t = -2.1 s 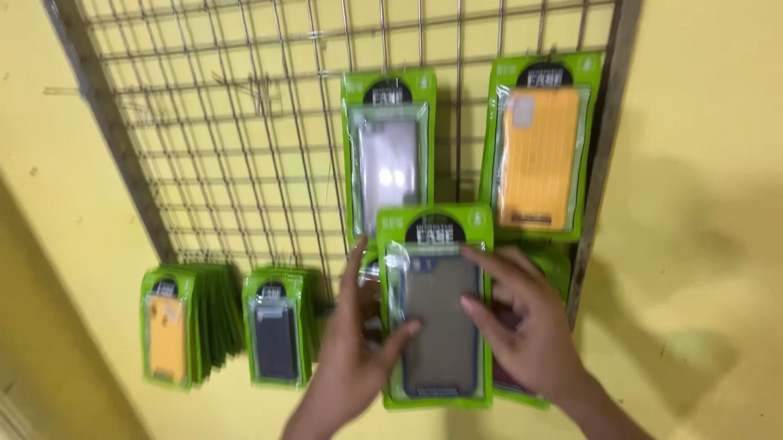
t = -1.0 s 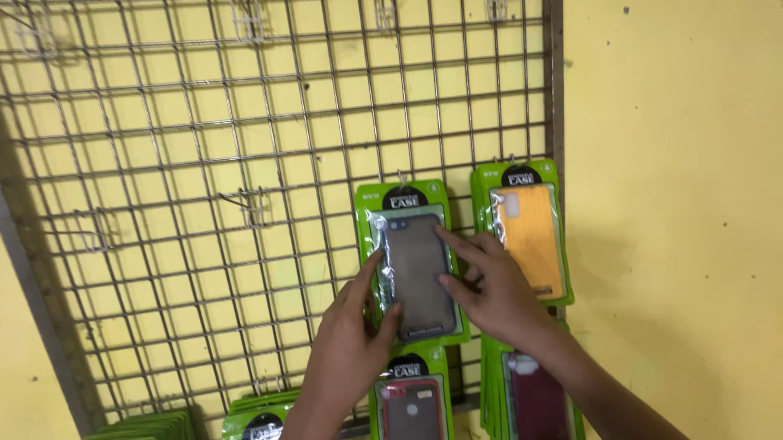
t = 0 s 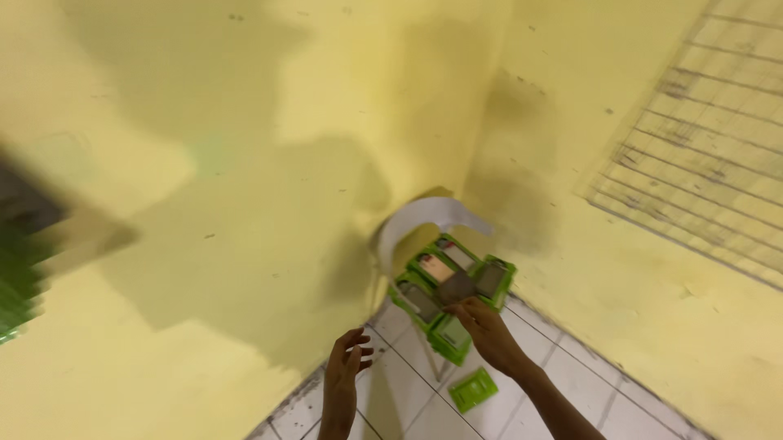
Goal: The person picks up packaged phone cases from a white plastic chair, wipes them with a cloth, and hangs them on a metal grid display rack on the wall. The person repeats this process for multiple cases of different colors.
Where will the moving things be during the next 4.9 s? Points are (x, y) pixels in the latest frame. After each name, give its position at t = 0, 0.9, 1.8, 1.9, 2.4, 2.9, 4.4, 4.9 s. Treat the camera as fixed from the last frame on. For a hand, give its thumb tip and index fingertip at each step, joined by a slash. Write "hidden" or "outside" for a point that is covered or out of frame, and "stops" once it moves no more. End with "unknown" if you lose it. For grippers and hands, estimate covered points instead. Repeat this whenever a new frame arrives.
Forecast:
packaged pink phone case: (433, 266) (433, 266) (433, 266) (432, 266) (471, 277) (485, 258) (448, 209) (467, 238)
brown wiping cloth: (456, 288) (456, 259) (517, 241) (523, 244) (506, 197) (488, 182) (507, 204) (536, 185)
left hand: (355, 346)/(362, 332) (448, 288)/(441, 283) (457, 248)/(427, 245) (457, 249)/(428, 248) (473, 258)/(453, 258) (469, 236)/(484, 219) (456, 213)/(474, 184) (469, 220)/(472, 214)
right hand: (460, 308)/(447, 310) (473, 268)/(466, 256) (526, 230)/(523, 234) (533, 232)/(531, 235) (522, 200)/(517, 199) (502, 207)/(483, 185) (518, 239)/(490, 217) (545, 170)/(525, 178)

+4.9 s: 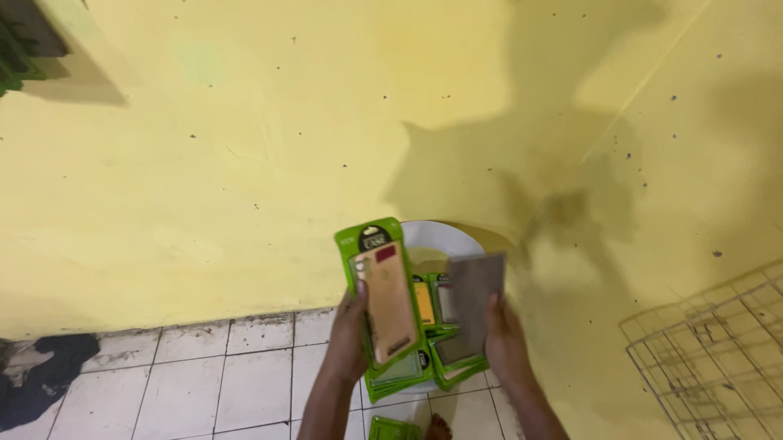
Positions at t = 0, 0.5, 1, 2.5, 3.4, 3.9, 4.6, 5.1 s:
packaged pink phone case: (384, 297) (396, 300) (370, 296) (444, 353) (408, 366) (367, 368) (186, 431) outside
brown wiping cloth: (475, 299) (404, 291) (436, 312) (436, 271) (438, 313) stops
left hand: (360, 282)/(385, 278) (382, 303)/(401, 285) (341, 282)/(356, 269) (430, 322)/(409, 327) (400, 342)/(393, 343) (360, 350)/(349, 341) (130, 425)/(141, 416) outside
right hand: (493, 292)/(482, 283) (391, 338)/(386, 294) (444, 337)/(436, 300) (449, 278)/(443, 283) (439, 317)/(440, 303) (374, 335)/(369, 329) (145, 412)/(139, 402) outside

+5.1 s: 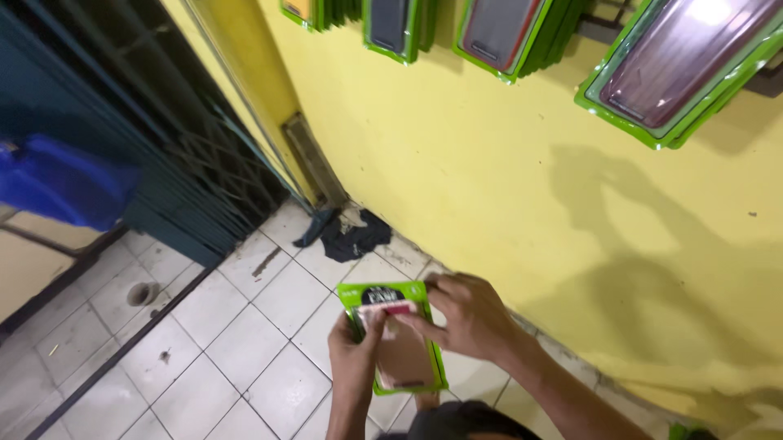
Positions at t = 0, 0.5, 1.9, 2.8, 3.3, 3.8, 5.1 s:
packaged pink phone case: (394, 339) (474, 194) outside hidden hidden hidden hidden
left hand: (381, 319)/(379, 314) (462, 197)/(455, 162) outside (632, 341)/(661, 331) outside outside outside
right hand: (405, 320)/(415, 300) (503, 183)/(530, 151) outside outside outside outside outside

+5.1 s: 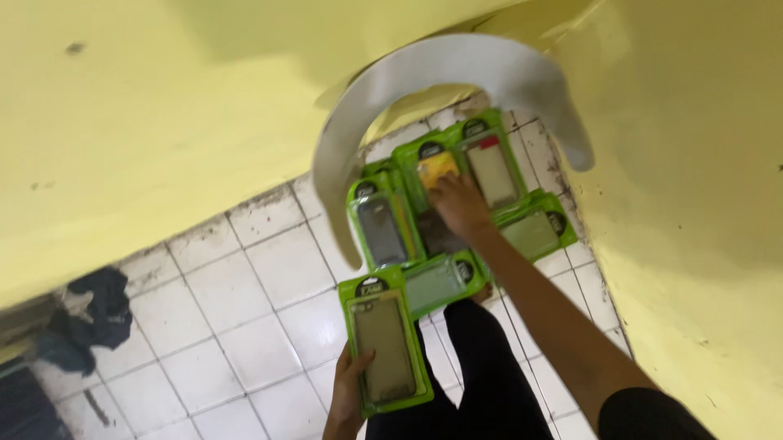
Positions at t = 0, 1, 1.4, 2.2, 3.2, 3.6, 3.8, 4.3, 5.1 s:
packaged smoky black phone case: (384, 342) (494, 269) (526, 303) (539, 308) (610, 320) (600, 279) (562, 344) (443, 308) (444, 322)
brown wiping cloth: (440, 230) (538, 418) (701, 366) outside outside hidden hidden outside (469, 242)
left hand: (368, 353)/(369, 331) (437, 369)/(514, 341) (582, 431)/(567, 376) outside/(560, 382) outside outside outside outside (422, 346)/(408, 328)
right hand: (439, 205)/(431, 193) outside/(492, 439) (772, 384)/(702, 352) outside/(731, 346) outside outside unknown

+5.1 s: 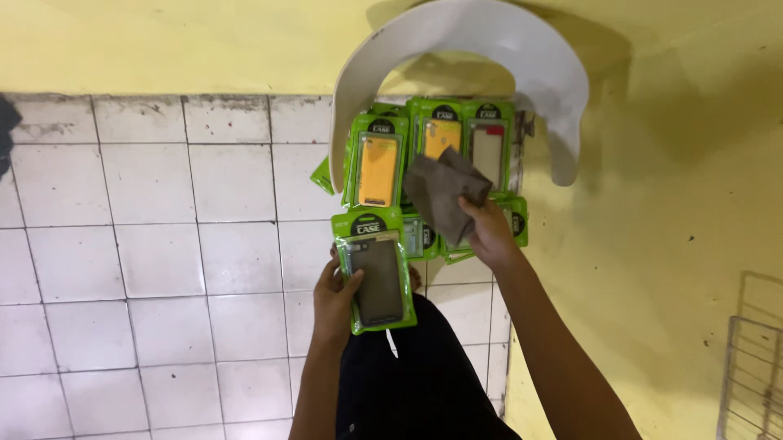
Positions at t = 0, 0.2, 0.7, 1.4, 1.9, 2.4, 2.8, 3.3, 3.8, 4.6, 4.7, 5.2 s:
packaged smoky black phone case: (374, 271) (382, 274) (375, 283) outside outside hidden hidden hidden hidden hidden hidden hidden
brown wiping cloth: (445, 192) (443, 173) (435, 205) stops
left hand: (360, 277)/(349, 258) (368, 277)/(361, 259) (361, 284)/(354, 264) (159, 429)/(147, 405) outside unknown
right hand: (461, 202)/(457, 191) (455, 187)/(455, 174) (448, 222)/(455, 215) (219, 372)/(225, 356) outside unknown

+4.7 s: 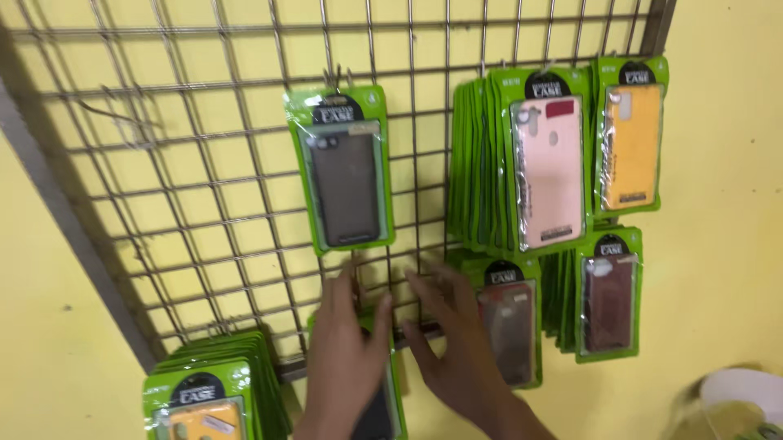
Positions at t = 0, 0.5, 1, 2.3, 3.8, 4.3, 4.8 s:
left hand: (386, 301)/(354, 253) outside outside outside outside outside outside
right hand: (411, 329)/(413, 276) outside outside outside outside outside outside

